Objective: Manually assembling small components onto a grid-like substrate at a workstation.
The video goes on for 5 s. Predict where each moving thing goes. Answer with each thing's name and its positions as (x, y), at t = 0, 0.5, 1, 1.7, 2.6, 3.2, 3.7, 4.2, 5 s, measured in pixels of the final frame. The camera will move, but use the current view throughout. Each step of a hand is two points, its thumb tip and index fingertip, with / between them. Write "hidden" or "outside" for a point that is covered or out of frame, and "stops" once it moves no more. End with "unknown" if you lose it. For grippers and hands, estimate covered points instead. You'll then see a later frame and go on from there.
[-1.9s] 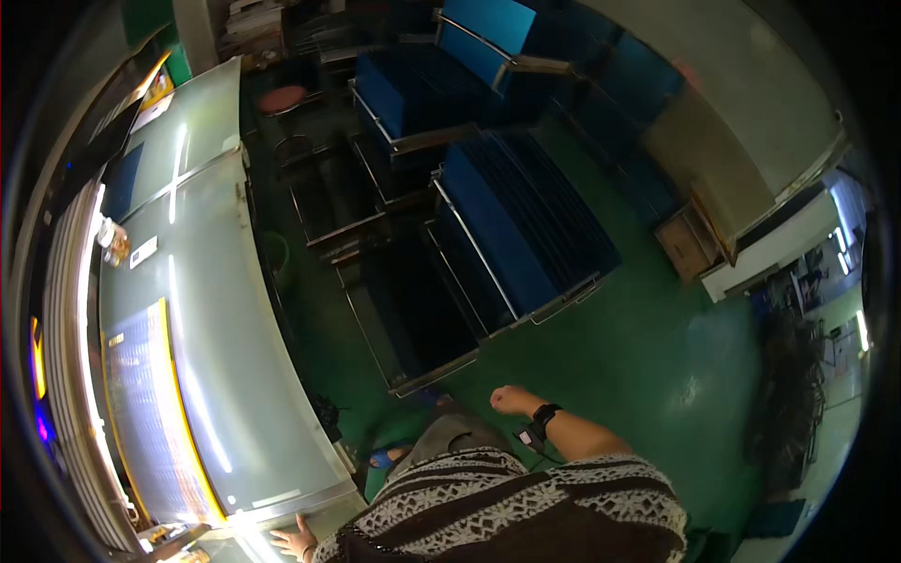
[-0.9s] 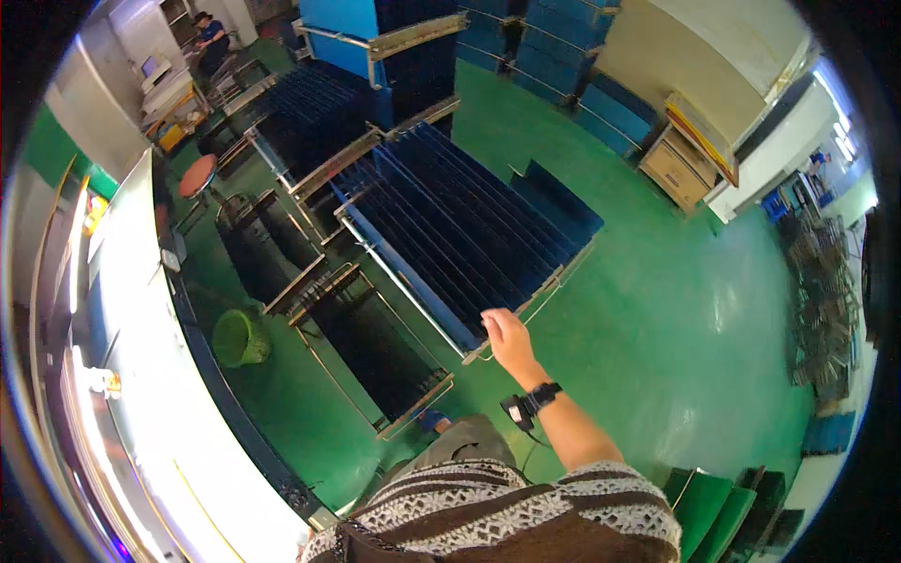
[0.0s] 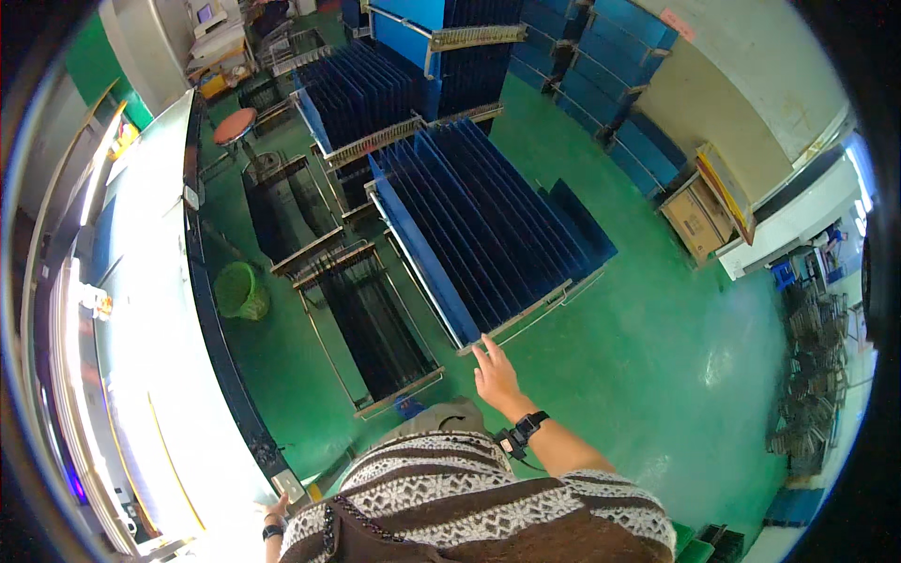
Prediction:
left hand: (295, 502)/(268, 497) (287, 497)/(257, 499) (283, 492)/(262, 496) (273, 495)/(279, 495) (288, 494)/(249, 502) (292, 496)/(252, 502) unknown
right hand: (477, 369)/(477, 346) (482, 350)/(492, 323) (493, 344)/(493, 324) (499, 337)/(497, 321) (500, 338)/(498, 323) (502, 340)/(500, 325) (507, 335)/(505, 319) (426, 335)/(419, 330) outside

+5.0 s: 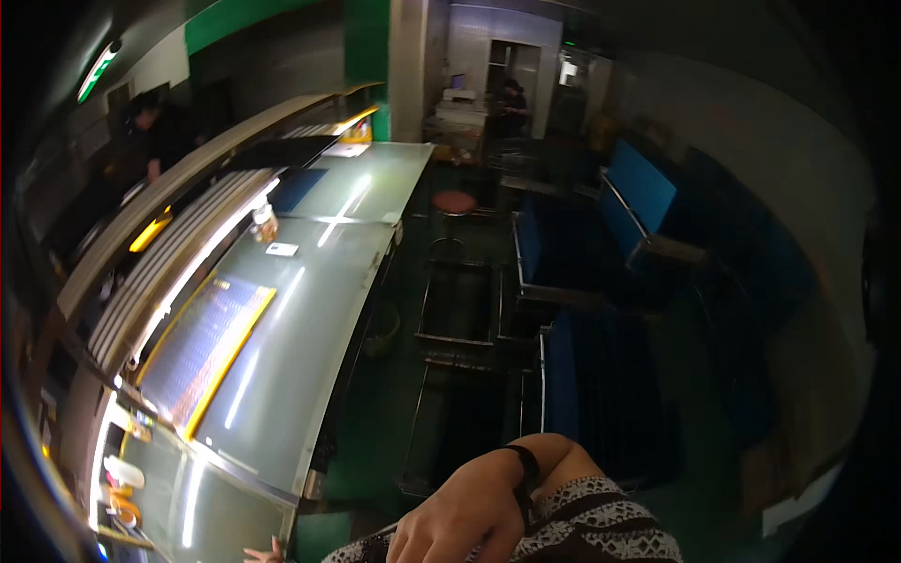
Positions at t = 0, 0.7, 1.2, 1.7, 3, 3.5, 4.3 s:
right hand: outside outside outside outside (391, 449)/(364, 450) (317, 401)/(311, 406) (247, 374)/(249, 378)

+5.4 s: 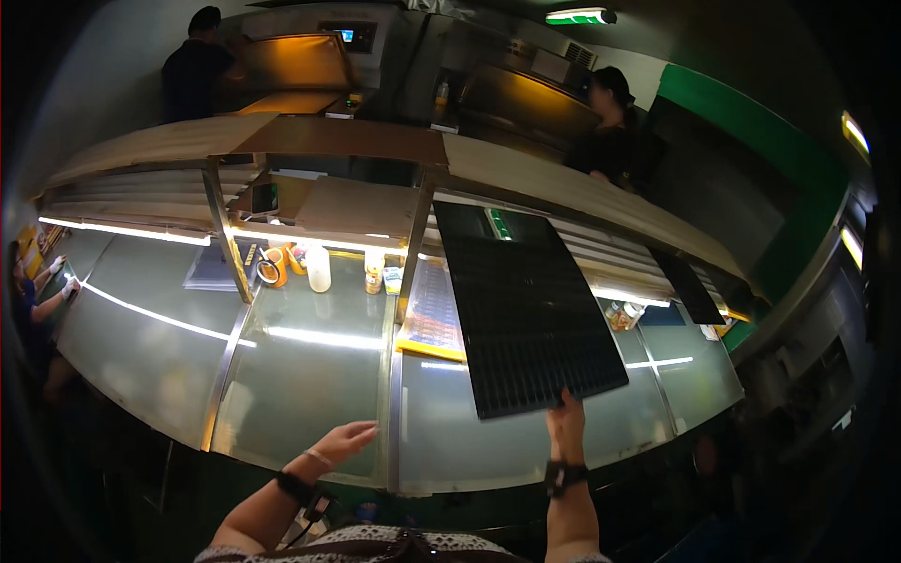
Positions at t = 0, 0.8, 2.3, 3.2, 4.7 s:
transparent film with black circuit pattern: (528, 310) (465, 447) (190, 378) stops
blue coated board: (528, 310) (465, 447) (190, 378) stops
left hand: (378, 430)/(381, 424) (405, 528)/(410, 528) (268, 451)/(251, 411) (266, 453)/(259, 406) (329, 450)/(303, 415)
right hand: (573, 390)/(573, 379) (564, 524)/(560, 508) outside (497, 561)/outside outside

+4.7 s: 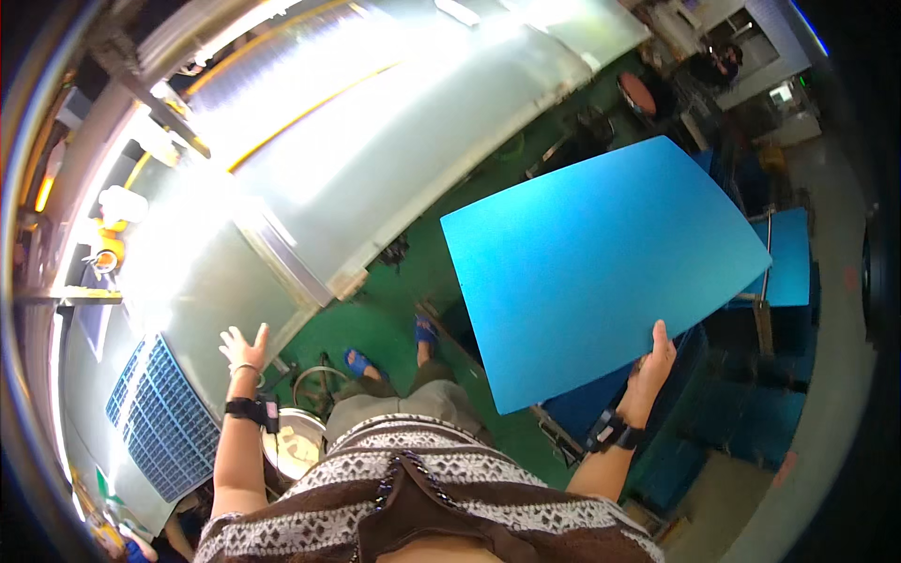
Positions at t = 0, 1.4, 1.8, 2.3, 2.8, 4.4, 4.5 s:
transparent film with black circuit pattern: (162, 419) (168, 418) (168, 424) (163, 446) (162, 448) (132, 461) (131, 464)
blue coated board: (162, 419) (167, 419) (167, 426) (162, 448) (160, 451) (170, 449) (172, 447)
blue coated board: (598, 267) (299, 251) (282, 269) stops
left hand: (269, 329)/(230, 327) (229, 453)/(252, 443) (233, 436)/(243, 435) (238, 436)/(245, 419) (241, 442)/(247, 429) (229, 469)/(234, 445) (229, 468)/(234, 445)
right hand: (660, 321)/(650, 328) (349, 318)/(360, 335) (265, 361)/(277, 364) (259, 433)/(237, 424) (265, 435)/(238, 431) (180, 432)/(183, 429) (172, 433)/(175, 431)

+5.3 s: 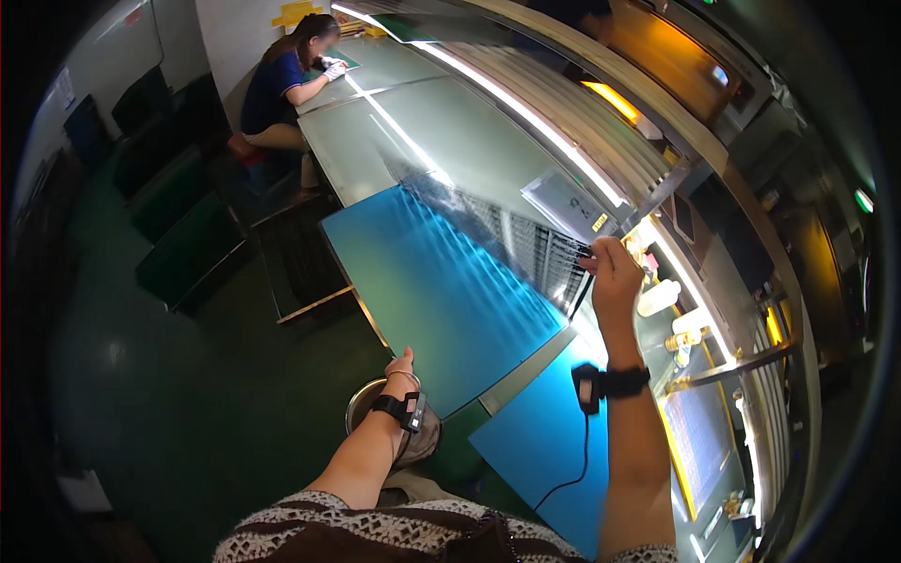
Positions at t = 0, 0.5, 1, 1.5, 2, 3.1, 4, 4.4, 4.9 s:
transparent film with black circuit pattern: (514, 246) (534, 318) (546, 426) (563, 448) (576, 453) stops
blue coated board: (439, 293) (458, 276) stops
left hand: (414, 341)/(406, 359) (391, 329)/(389, 338) (440, 378)/(442, 380) (498, 343)/(488, 346) (526, 346)/(525, 344) stops
right hand: (598, 249)/(590, 251) (719, 429)/(706, 409) (590, 531)/(589, 529) (563, 554)/(562, 554) (571, 554)/(570, 558) (570, 558)/(571, 562) (572, 554)/(572, 556) stops

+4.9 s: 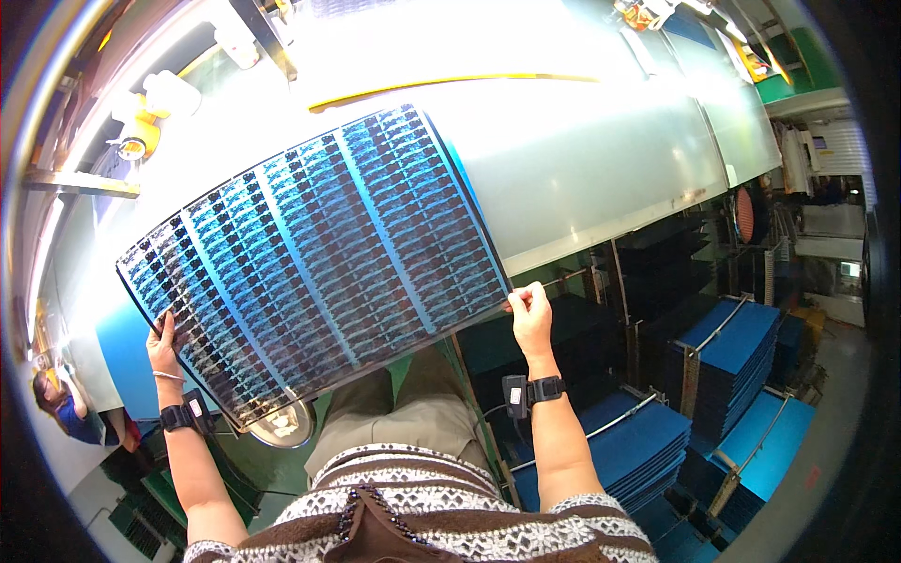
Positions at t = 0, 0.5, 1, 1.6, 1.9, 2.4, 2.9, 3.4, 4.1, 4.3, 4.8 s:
transparent film with black circuit pattern: (313, 263) (315, 258) (330, 266) (330, 261) (330, 261) (327, 267) (323, 263) (314, 255) (321, 252) (334, 257) (337, 256)
blue coated board: (329, 253) (329, 253) (329, 253) (329, 253) (329, 253) (329, 253) (329, 253) (325, 260) (335, 253) (350, 257) (345, 253)
left hand: (166, 315)/(170, 310) (166, 317)/(168, 311) (200, 256)/(200, 274) (207, 248)/(190, 224) (207, 250)/(191, 228) (213, 241)/(189, 229) (207, 245)/(187, 231) (209, 246)/(184, 231) (225, 302)/(196, 290) (247, 373)/(215, 368) (258, 391)/(264, 392)
right hand: (512, 292)/(518, 297) (511, 291)/(517, 296) (540, 292)/(540, 277) (553, 289)/(554, 276) (552, 291)/(552, 276) (543, 316)/(553, 291) (451, 141)/(462, 113) (448, 140)/(463, 111) (498, 217)/(506, 186) (543, 307)/(565, 284) (528, 295)/(525, 299)

